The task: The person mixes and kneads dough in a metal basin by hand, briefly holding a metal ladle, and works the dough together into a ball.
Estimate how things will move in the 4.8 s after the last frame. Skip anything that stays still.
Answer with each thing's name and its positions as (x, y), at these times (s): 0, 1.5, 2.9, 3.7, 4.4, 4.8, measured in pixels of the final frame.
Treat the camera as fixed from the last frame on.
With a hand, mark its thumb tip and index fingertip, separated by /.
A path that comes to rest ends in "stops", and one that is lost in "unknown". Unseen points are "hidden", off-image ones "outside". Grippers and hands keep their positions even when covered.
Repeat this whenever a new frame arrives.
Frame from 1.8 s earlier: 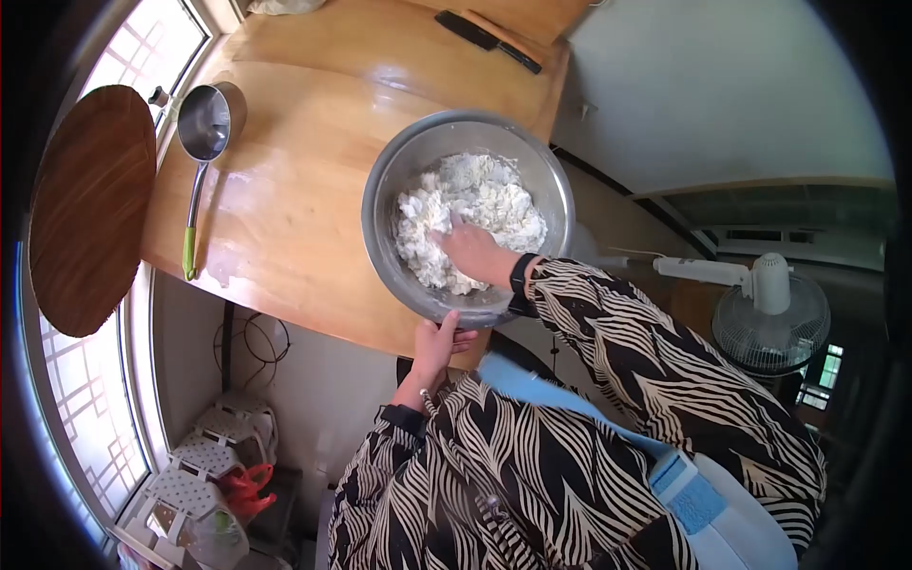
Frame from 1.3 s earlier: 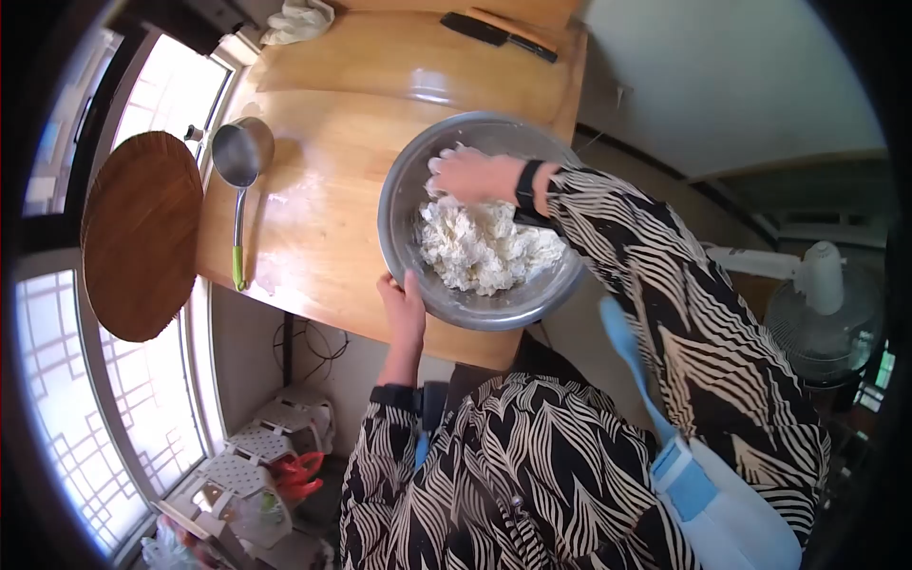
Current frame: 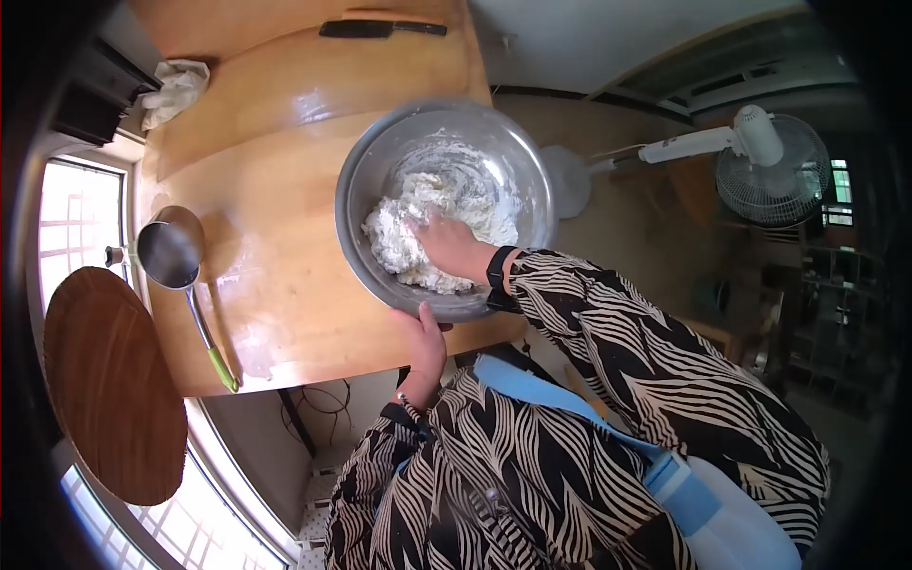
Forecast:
large metal basin: (445, 211) (420, 224) (423, 233) stops
white dough: (435, 228) (408, 239) stops
metal ladle with green handle: (181, 276) (181, 276) (179, 277) (180, 299) (316, 209) (388, 188)
left hand: (424, 301)/(412, 301) (388, 314)/(374, 311) (242, 376)/(215, 381) (237, 384)/(235, 384) (337, 399)/(315, 376) (377, 370)/(354, 346)
right hand: (435, 245)/(410, 218) (410, 256)/(393, 211) (436, 206)/(446, 185) (441, 219)/(449, 189) (463, 249)/(468, 233) (466, 256)/(466, 241)

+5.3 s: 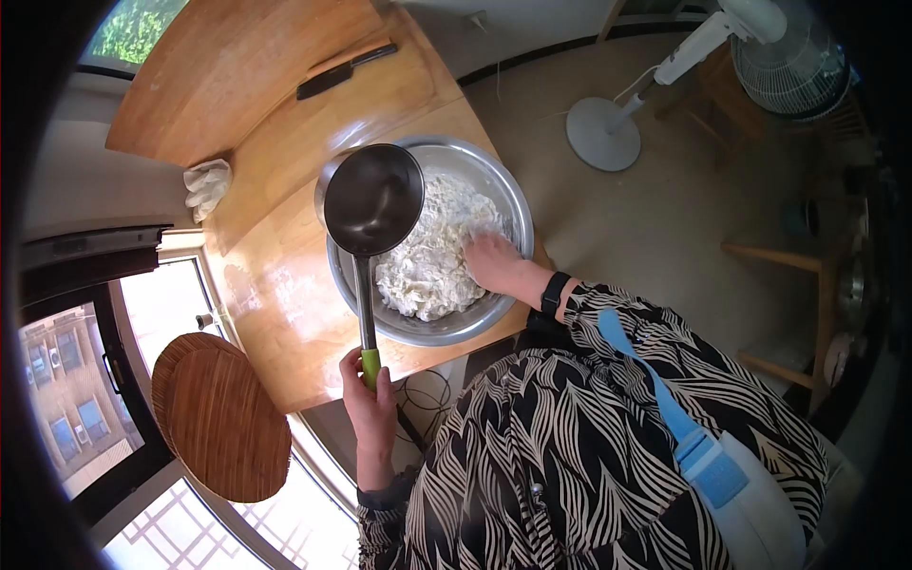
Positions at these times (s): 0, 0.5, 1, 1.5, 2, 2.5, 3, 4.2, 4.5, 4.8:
metal ladle with green handle: (369, 228) (375, 231) (359, 255) (361, 257) (377, 229) (328, 235) (376, 200) (262, 355) (254, 339) (257, 339)
left hand: (383, 373)/(365, 353) (384, 373)/(365, 355) (376, 392)/(356, 372) (379, 390)/(360, 371) (385, 367)/(366, 347) (359, 369)/(339, 353) (392, 339)/(371, 321) (324, 386)/(321, 387) (313, 373)/(309, 377) (318, 371)/(309, 378)

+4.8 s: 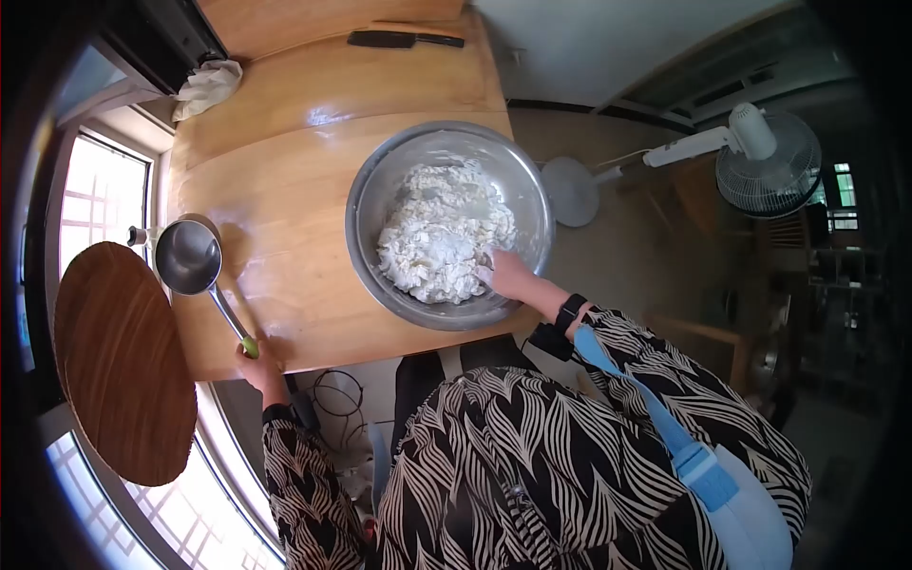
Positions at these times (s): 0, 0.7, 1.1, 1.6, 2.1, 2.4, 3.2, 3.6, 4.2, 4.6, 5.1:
white dough: (443, 235) (441, 235) (441, 199) (447, 199) (454, 201) (462, 210) (444, 214) (447, 218) (446, 231) (444, 235) (454, 236)
left hand: (260, 336)/(244, 342) (370, 257)/(350, 253) (372, 258)/(351, 254) (373, 257)/(353, 252) (368, 258)/(353, 257) (368, 257)/(357, 257) (374, 258)/(360, 260) (376, 253)/(364, 254) stops
right hand: (477, 270)/(486, 256) (439, 262)/(432, 263) (454, 204)/(438, 198) (460, 258)/(450, 247) (445, 194)/(435, 165) (489, 220)/(495, 196) (440, 287)/(425, 277) (432, 192)/(440, 164) (441, 251)/(447, 252) (464, 161)/(476, 172) (422, 271)/(424, 263)

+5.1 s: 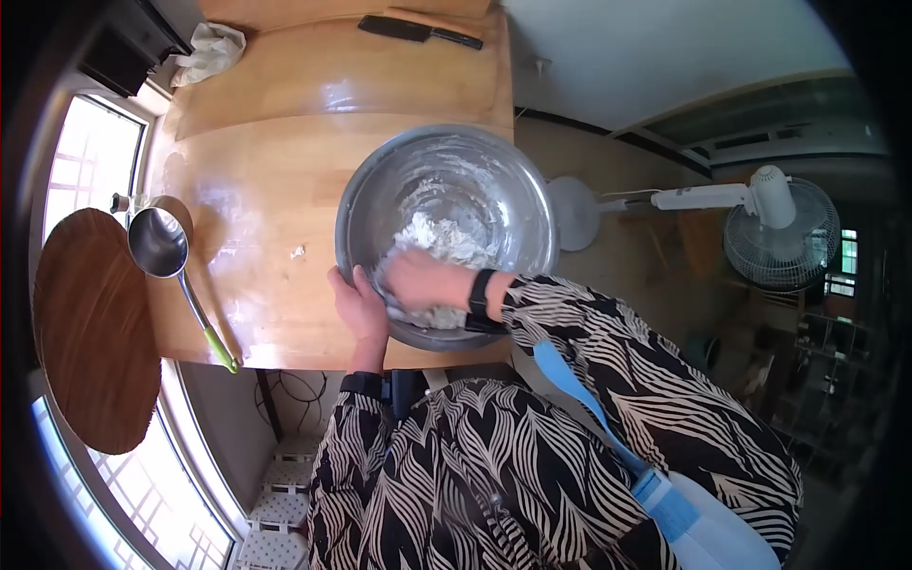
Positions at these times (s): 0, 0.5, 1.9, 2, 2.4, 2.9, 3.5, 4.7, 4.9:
white dough: (436, 256) (456, 258) (415, 239) (412, 229) (424, 230) stops
left hand: (357, 266)/(344, 265) (367, 268)/(352, 266) (375, 270)/(359, 269) stops
right hand: (396, 290)/(400, 281) (448, 191)/(464, 175) (424, 243)/(438, 247) (433, 223)/(446, 221) (477, 231)/(482, 223) (493, 193)/(494, 184) (488, 215)/(489, 207) (458, 294)/(460, 290) (453, 293)/(451, 289)

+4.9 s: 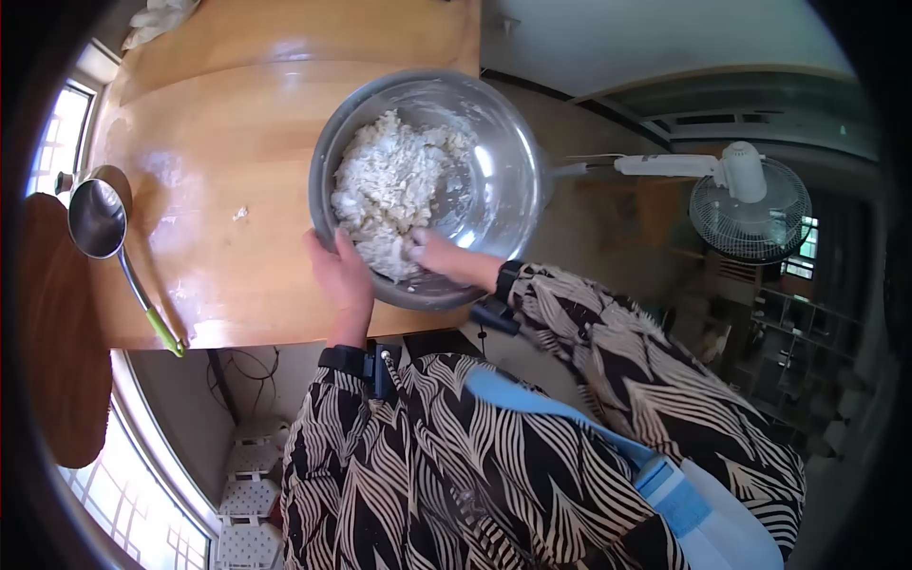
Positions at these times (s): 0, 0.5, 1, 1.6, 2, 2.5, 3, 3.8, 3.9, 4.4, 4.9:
right hand: (414, 252)/(412, 249) (410, 236)/(412, 228) (410, 248)/(411, 239) (410, 249)/(416, 247) (479, 229)/(484, 218) (444, 225)/(442, 219) (464, 198)/(461, 187) (462, 205)/(461, 197) (467, 196)/(465, 187) (460, 203)/(455, 194) (471, 160)/(472, 159)

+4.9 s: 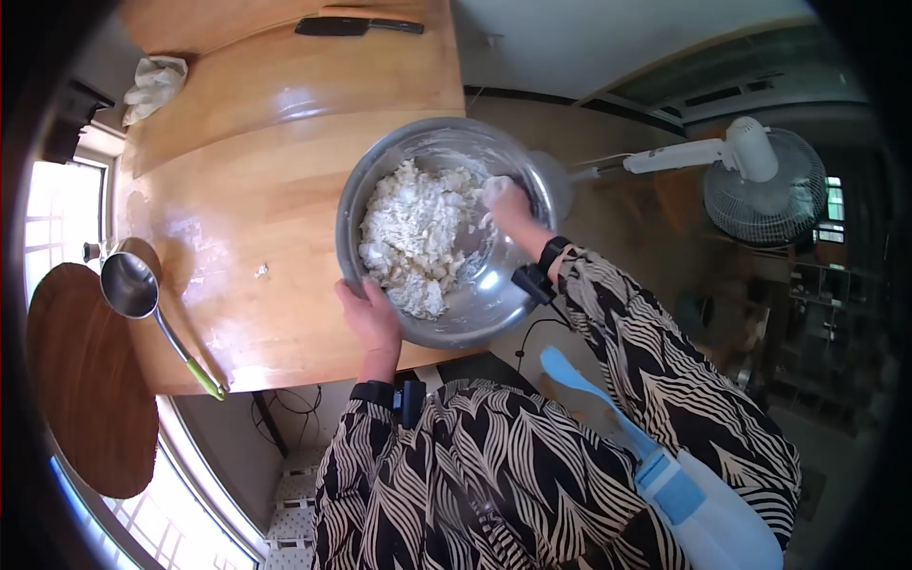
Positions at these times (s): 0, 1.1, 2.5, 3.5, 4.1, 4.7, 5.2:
large metal basin: (447, 232) (419, 237) (418, 235) (416, 238) (385, 244) stops
white dough: (415, 232) (394, 265) (398, 275) (394, 260) (355, 253) (382, 284) (373, 270)
left hand: (368, 278)/(353, 279) (327, 255)/(325, 258) (348, 303)/(333, 301) (382, 329)/(362, 319) (313, 316)/(294, 304) (286, 292)/(275, 279) (365, 313)/(326, 299)
right hand: (479, 191)/(480, 189) (406, 248)/(393, 240) (342, 270)/(347, 255) (409, 248)/(396, 227) (315, 202)/(331, 201) (429, 288)/(403, 276) (418, 272)/(409, 239)

